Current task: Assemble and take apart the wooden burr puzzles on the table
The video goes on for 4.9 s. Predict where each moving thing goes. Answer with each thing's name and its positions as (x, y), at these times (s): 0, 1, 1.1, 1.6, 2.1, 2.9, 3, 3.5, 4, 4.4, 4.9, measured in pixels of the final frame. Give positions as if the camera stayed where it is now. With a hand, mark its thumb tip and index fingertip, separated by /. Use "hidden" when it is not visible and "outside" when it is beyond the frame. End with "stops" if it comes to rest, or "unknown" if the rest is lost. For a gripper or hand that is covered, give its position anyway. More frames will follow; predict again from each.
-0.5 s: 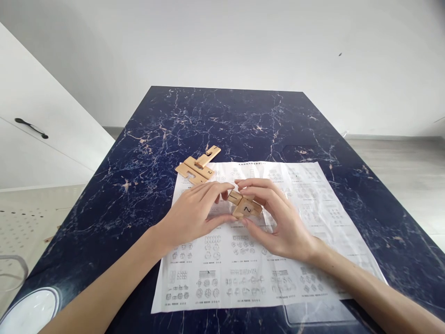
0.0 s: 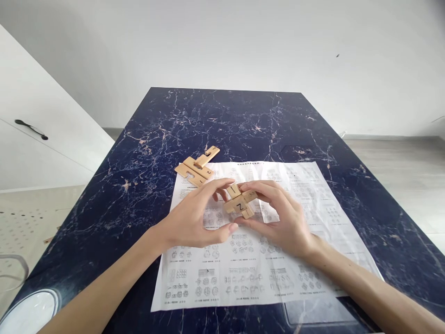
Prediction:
wooden burr puzzle: (241, 200) (238, 201) (239, 202) (240, 203) (239, 206) (241, 215) (242, 219) (237, 214) (238, 210) stops
notched wooden puzzle bar: hidden (236, 206) (237, 207) (236, 208) (235, 212) (239, 223) (241, 228) (240, 223) (239, 220) (239, 216) (240, 216)
left hand: (235, 226)/(236, 182) (239, 222)/(239, 186) (240, 224)/(239, 187) (240, 220)/(239, 191) (243, 231)/(238, 194) (246, 243)/(245, 206) (248, 248)/(244, 210) (246, 232)/(243, 207) (249, 230)/(243, 201) (247, 226)/(244, 197) (242, 223)/(242, 195)
right hand: (237, 218)/(243, 186) (248, 205)/(244, 195) (249, 204)/(244, 198) (249, 205)/(246, 199) (247, 209)/(244, 204) (248, 218)/(252, 223) (249, 221)/(259, 229) (245, 204)/(265, 224) (248, 204)/(264, 223) (246, 202)/(266, 219) (246, 199)/(263, 219)

